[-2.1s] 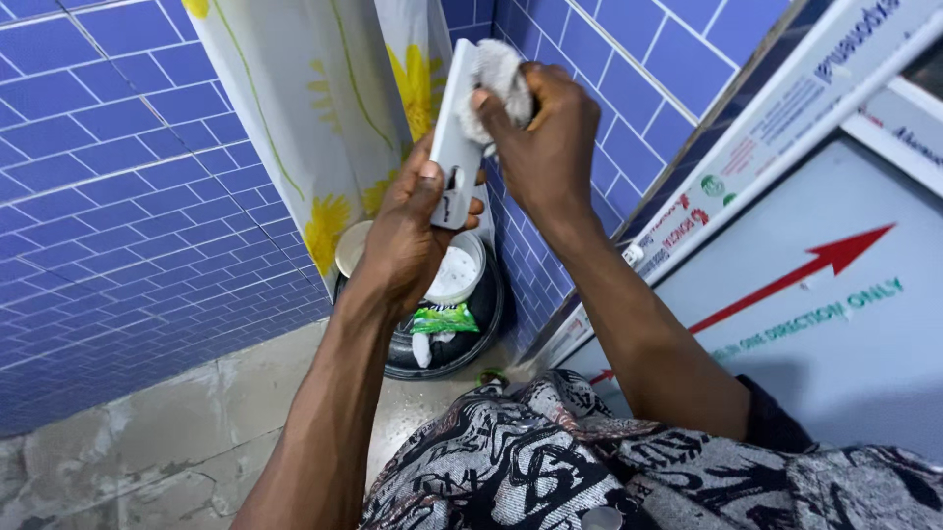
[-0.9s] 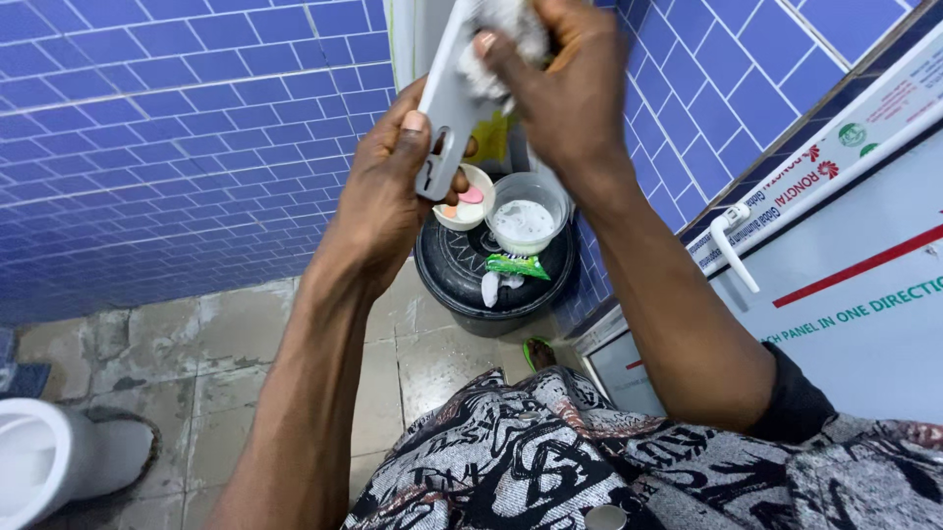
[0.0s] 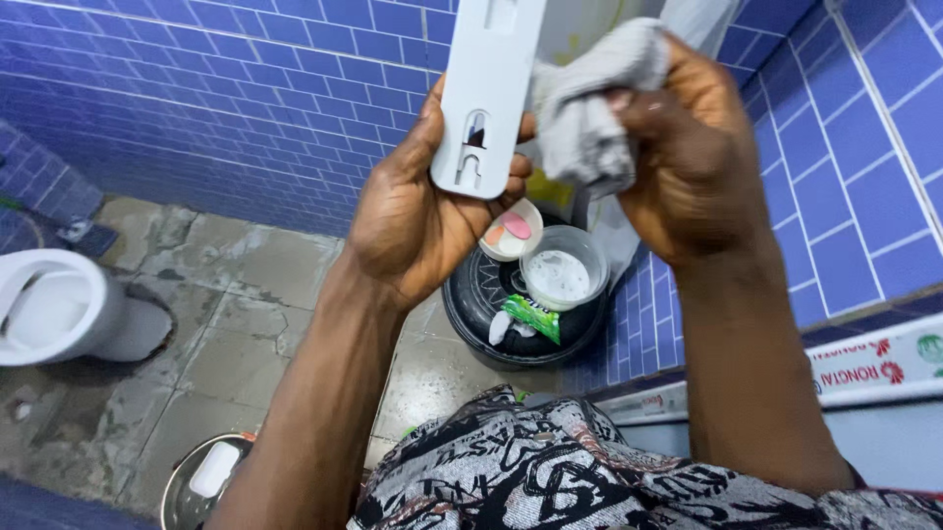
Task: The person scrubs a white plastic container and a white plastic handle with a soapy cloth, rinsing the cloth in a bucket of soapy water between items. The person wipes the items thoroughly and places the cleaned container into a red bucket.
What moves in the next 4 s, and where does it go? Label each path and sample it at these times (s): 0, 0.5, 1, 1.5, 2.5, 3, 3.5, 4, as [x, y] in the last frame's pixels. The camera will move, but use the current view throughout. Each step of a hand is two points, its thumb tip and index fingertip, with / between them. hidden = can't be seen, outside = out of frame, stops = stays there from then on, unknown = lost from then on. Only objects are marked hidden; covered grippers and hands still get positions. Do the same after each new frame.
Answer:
white plastic slotted handle: [489, 74] [493, 79] [486, 115] [494, 146] [461, 125] [477, 119] [498, 105] [499, 114]
white soapy cloth: [592, 106] [627, 42] [533, 109] [556, 107] [529, 75] [550, 74] [577, 60] [567, 86]
left hand: [425, 96]/[477, 57] [420, 120]/[499, 90] [433, 125]/[487, 98] [446, 148]/[498, 133] [417, 123]/[469, 115] [435, 116]/[478, 104] [430, 99]/[485, 92] [440, 102]/[499, 105]
right hand: [615, 95]/[595, 85] [649, 23]/[612, 16] [553, 111]/[510, 73] [535, 108]/[540, 80] [497, 60]/[509, 52] [515, 61]/[532, 51] [553, 54]/[553, 18] [527, 89]/[543, 50]

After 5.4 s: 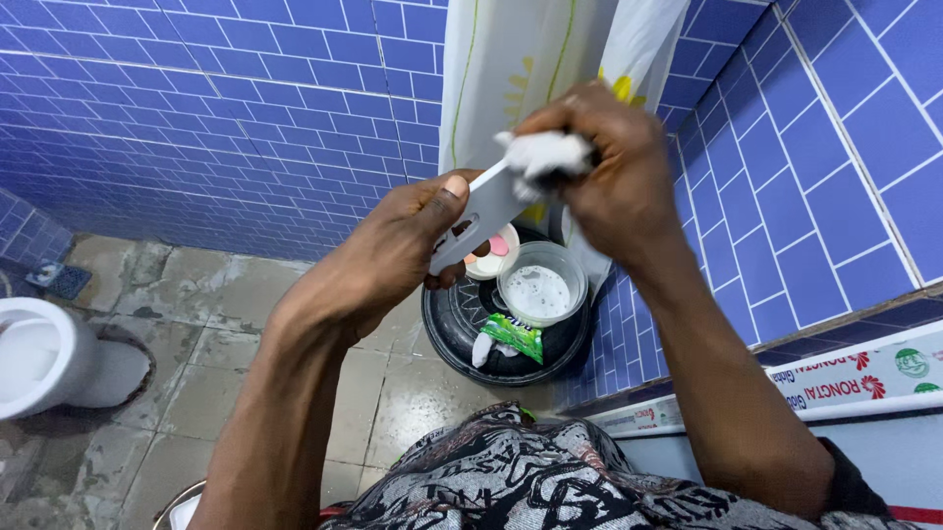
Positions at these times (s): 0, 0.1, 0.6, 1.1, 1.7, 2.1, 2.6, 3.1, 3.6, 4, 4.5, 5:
white plastic slotted handle: [486, 203] [471, 239] [481, 198] [484, 212] [485, 171] [508, 183] [531, 197] [513, 187] [501, 207] [513, 203] stops
white soapy cloth: [545, 159] [511, 203] [557, 168] [557, 174] [522, 189] [555, 157] [604, 136] [585, 151] [527, 202] [560, 166] [570, 178] [569, 175]
left hand: [452, 183]/[487, 223] [451, 185]/[481, 243] [434, 184]/[481, 200] [437, 193]/[484, 203] [450, 184]/[497, 179] [474, 200]/[515, 182] [487, 209]/[534, 198] [466, 190]/[513, 178] [473, 195]/[512, 219] [488, 194]/[520, 226] [501, 190]/[532, 195] [493, 188]/[528, 205]
right hand: [505, 174]/[517, 147] [482, 221]/[492, 186] [529, 156]/[536, 145] [533, 167]/[536, 155] [503, 191]/[512, 180] [529, 154]/[548, 141] [574, 122]/[592, 111] [560, 169]/[551, 135] [533, 213]/[520, 180] [543, 173]/[559, 150] [550, 166]/[553, 148] [547, 193]/[551, 163]

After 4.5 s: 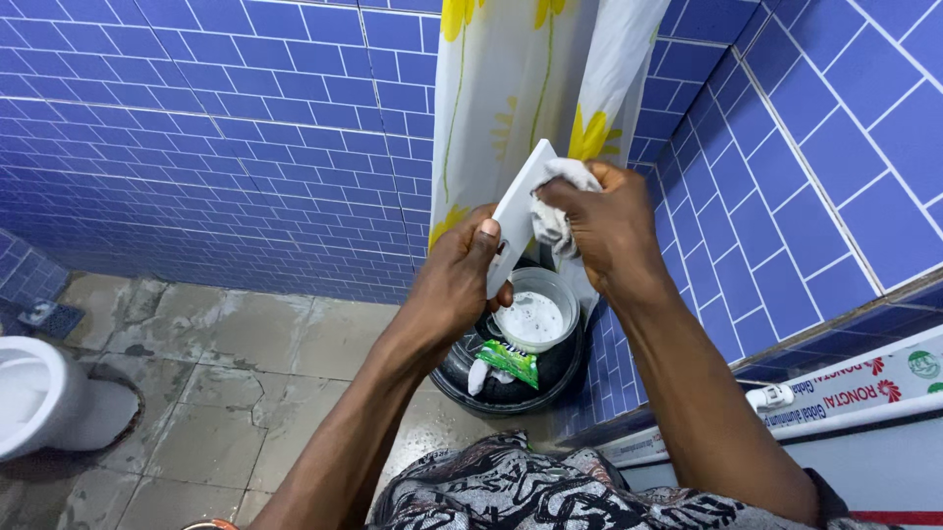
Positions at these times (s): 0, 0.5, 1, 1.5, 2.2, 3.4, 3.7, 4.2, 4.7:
white plastic slotted handle: [516, 218] [512, 222] [497, 226] [494, 223] [481, 206] [490, 178] [486, 162] [496, 167] [469, 180]
white soapy cloth: [560, 202] [558, 199] [604, 189] [536, 218] [487, 233] [499, 250] [497, 261] [507, 265] [536, 232]
left hand: [495, 213]/[524, 218] [487, 211]/[520, 227] [446, 215]/[483, 215] [453, 203]/[495, 218] [433, 205]/[472, 199] [464, 199]/[492, 189] [461, 190]/[482, 169] [469, 195]/[493, 175] [437, 203]/[470, 183]
right hand: [541, 191]/[544, 174] [539, 215]/[541, 188] [585, 187]/[589, 170] [520, 233]/[528, 195] [486, 243]/[476, 218] [485, 217]/[498, 208] [477, 219]/[482, 228] [494, 216]/[494, 231] [519, 194]/[518, 186]

